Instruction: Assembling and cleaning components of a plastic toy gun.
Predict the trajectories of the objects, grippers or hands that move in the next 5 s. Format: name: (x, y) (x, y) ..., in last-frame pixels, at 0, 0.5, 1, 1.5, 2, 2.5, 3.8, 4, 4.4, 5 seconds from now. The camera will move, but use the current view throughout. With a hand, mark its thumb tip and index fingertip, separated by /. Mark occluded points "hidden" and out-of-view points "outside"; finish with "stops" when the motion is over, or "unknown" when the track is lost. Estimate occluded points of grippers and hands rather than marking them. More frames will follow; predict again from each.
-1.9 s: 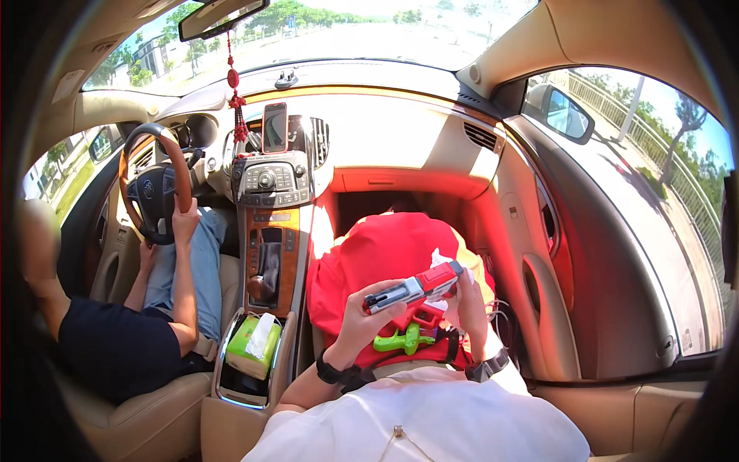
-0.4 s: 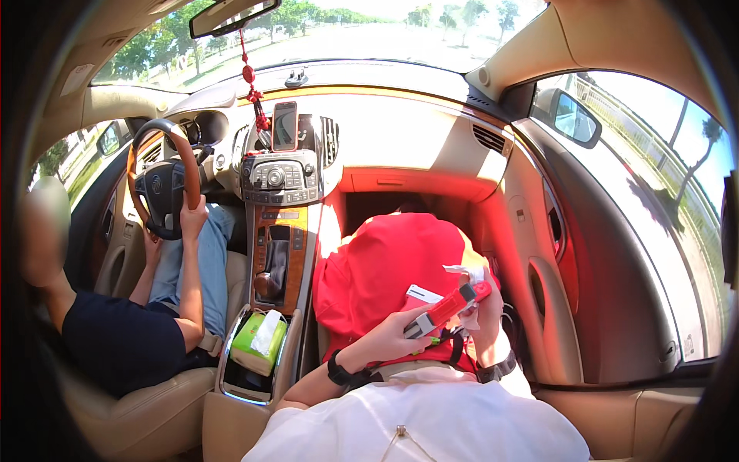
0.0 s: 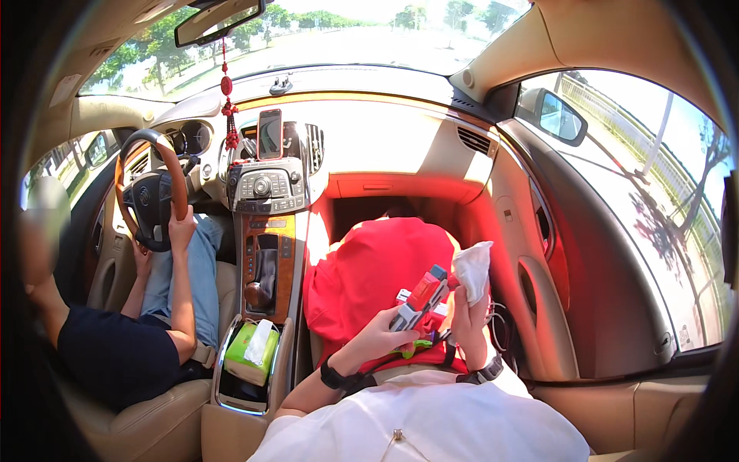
red, gray and white toy gun: (420, 298) (439, 314) (424, 313) (416, 256) (407, 262) (407, 311) (436, 316) (436, 313) (435, 290) (433, 286)
crumpled white tissue: (472, 269) (465, 282) (439, 280) (454, 283) (448, 286) (416, 294) (463, 285) (462, 285) (452, 297) (450, 305)
left hand: (420, 335)/(423, 322) (435, 348)/(436, 331) (410, 330)/(424, 298) (407, 314)/(388, 258) (401, 291)/(396, 268) (422, 319)/(417, 302) (433, 337)/(434, 324) (433, 333)/(434, 319) (429, 313)/(425, 294) (429, 308)/(417, 279)
right hand: (460, 290)/(467, 267) (475, 280)/(452, 283) (463, 266)/(440, 275) (442, 293)/(436, 281) (435, 292)/(432, 289) (420, 304)/(417, 292) (491, 273)/(472, 283) (489, 272)/(471, 283) (483, 274)/(455, 273) (442, 295)/(422, 301)

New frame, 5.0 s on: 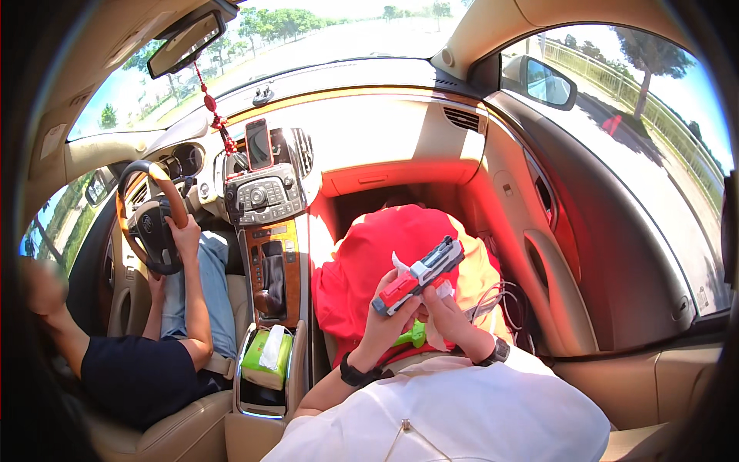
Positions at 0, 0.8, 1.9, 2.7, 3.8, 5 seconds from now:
red, gray and white toy gun: (418, 277) (418, 278) (399, 290) (369, 302) (387, 306) (392, 308)
crumpled white tissue: (439, 295) (443, 292) (381, 277) (368, 334) (382, 338) (389, 337)
left hand: (416, 300)/(402, 272) (420, 305)/(418, 293) (387, 307)/(396, 297) (366, 318)/(373, 302) (383, 323)/(390, 307) (388, 328)/(393, 315)
right hand: (429, 286)/(411, 293) (422, 291)/(415, 299) (400, 323)/(395, 313) outside outside outside

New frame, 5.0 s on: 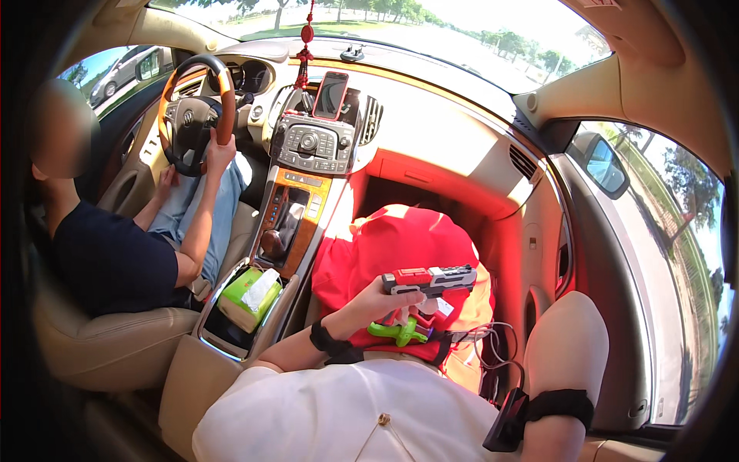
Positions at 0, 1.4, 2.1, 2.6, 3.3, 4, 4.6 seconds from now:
red, gray and white toy gun: (428, 281) (457, 280) (439, 248) (452, 283) (461, 300) (449, 278) (454, 288)
crumpled white tissue: (413, 307) (439, 265) (485, 269) (480, 270) (478, 282) (499, 277) (469, 271)
left hand: (419, 297)/(425, 288) (441, 298)/(448, 283) (430, 264)/(434, 259) (449, 302)/(448, 289) (446, 315)/(456, 296) (444, 298)/(445, 280) (454, 308)/(456, 291)
right hand: outside (447, 292)/(447, 280) (495, 263)/(488, 254) (492, 261)/(476, 267) (487, 272)/(482, 283) (512, 271)/(498, 266) (482, 268)/(474, 277)

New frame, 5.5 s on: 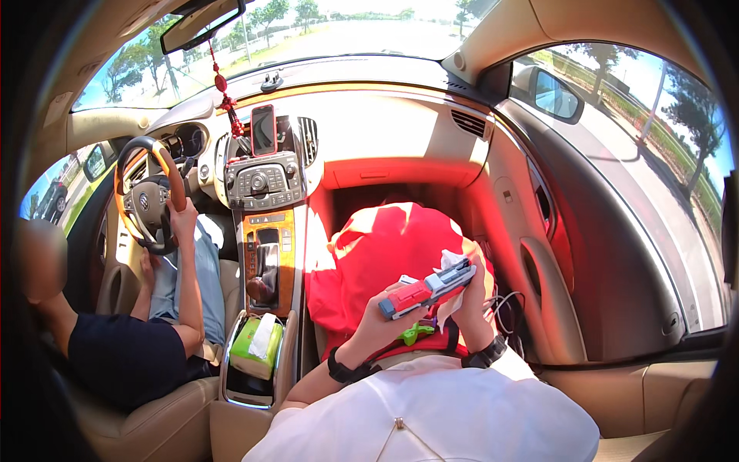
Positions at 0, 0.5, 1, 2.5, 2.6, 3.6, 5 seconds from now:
red, gray and white toy gun: (427, 290) (424, 295) (435, 292) (397, 272) (398, 271) (391, 288) (376, 281)
crumpled white tissue: (451, 277) (442, 275) (440, 267) (425, 294) (426, 294) hidden (432, 283)
left hand: (423, 311)/(422, 296) (424, 318)/(422, 300) (427, 312)/(426, 286) (422, 332)/(386, 266) (423, 334)/(387, 266) (383, 299)/(377, 274) (385, 292)/(378, 275)
right hand: (478, 255)/(450, 253) (472, 260)/(446, 271) (458, 255)/(440, 258) (393, 310)/(391, 275) (390, 310)/(389, 276) (405, 305)/(407, 287) (442, 267)/(425, 269)

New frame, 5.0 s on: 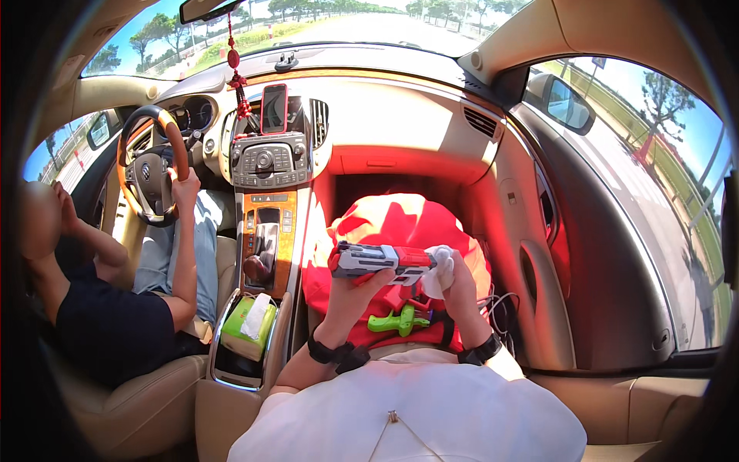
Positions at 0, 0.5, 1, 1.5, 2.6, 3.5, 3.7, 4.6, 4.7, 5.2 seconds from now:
red, gray and white toy gun: (385, 262) (402, 266) (408, 268) (403, 247) (406, 252) (407, 257) (416, 260) (413, 227) (408, 228) (399, 218)
crumpled white tissue: (439, 270) (436, 261) (423, 277) (430, 259) (456, 214) (432, 224) (446, 230) (426, 252) (420, 251) (404, 265)
left hand: (393, 274)/(387, 256) (411, 272)/(407, 257) (390, 255)/(409, 248) (410, 282)/(393, 230) (387, 265)/(416, 259) (386, 278)/(403, 261) (393, 283)/(412, 270) (407, 255)/(408, 241) (401, 252)/(402, 240) (393, 244)/(392, 232)
right hand: (450, 255)/(432, 256) (443, 256)/(428, 263) (415, 282)/(417, 277) (439, 258)/(428, 252) (447, 219)/(444, 219) (448, 223)/(434, 225) (460, 228)/(443, 232) (429, 248)/(411, 247) (422, 255)/(407, 258) (405, 264)/(397, 270)

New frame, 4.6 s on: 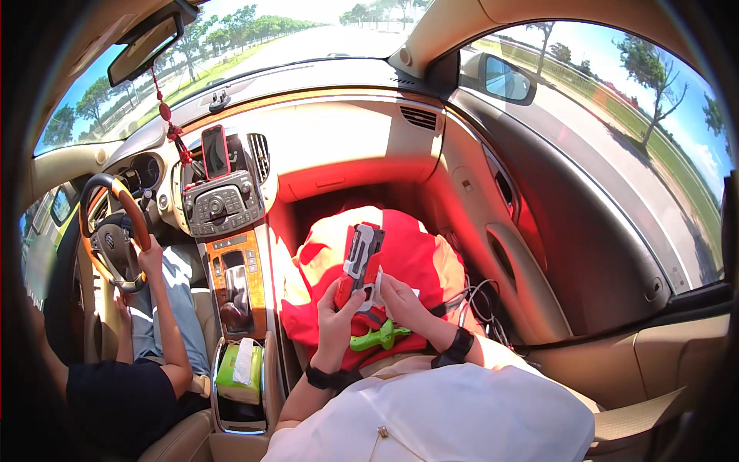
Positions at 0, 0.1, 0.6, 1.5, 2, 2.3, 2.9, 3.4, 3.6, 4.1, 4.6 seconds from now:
red, gray and white toy gun: (359, 263) (354, 266) (343, 258) (318, 302) (309, 282) (355, 282) (370, 292) (372, 286) stops
crumpled white tissue: (379, 283) (374, 283) (361, 300) (372, 298) (381, 321) (377, 335) (382, 347) (385, 312) (389, 309) (401, 270) (379, 263)
green toy gun with purple ring: (380, 337) (380, 337) (380, 337) (380, 337) (380, 337) (380, 337) (367, 361) (380, 339) (378, 338) (358, 290) (374, 288)
left hand: (359, 293)/(357, 278) (353, 291)/(351, 278) (342, 285)/(340, 273) (352, 297)/(346, 280) (338, 293)/(337, 289) (366, 304)/(358, 293) (370, 309)/(363, 295) (362, 321)/(378, 295) (362, 330)/(380, 300) (360, 302)/(358, 289) (371, 297)/(365, 287)
right hand: (381, 279)/(364, 281) (375, 287)/(363, 292) (361, 299)/(356, 306) (368, 295)/(364, 302) (383, 332)/(380, 316) (388, 343)/(381, 331) (389, 360)/(384, 344) (373, 326)/(377, 324) (372, 316)/(376, 324) (411, 257)/(391, 257) (380, 270)/(378, 270)

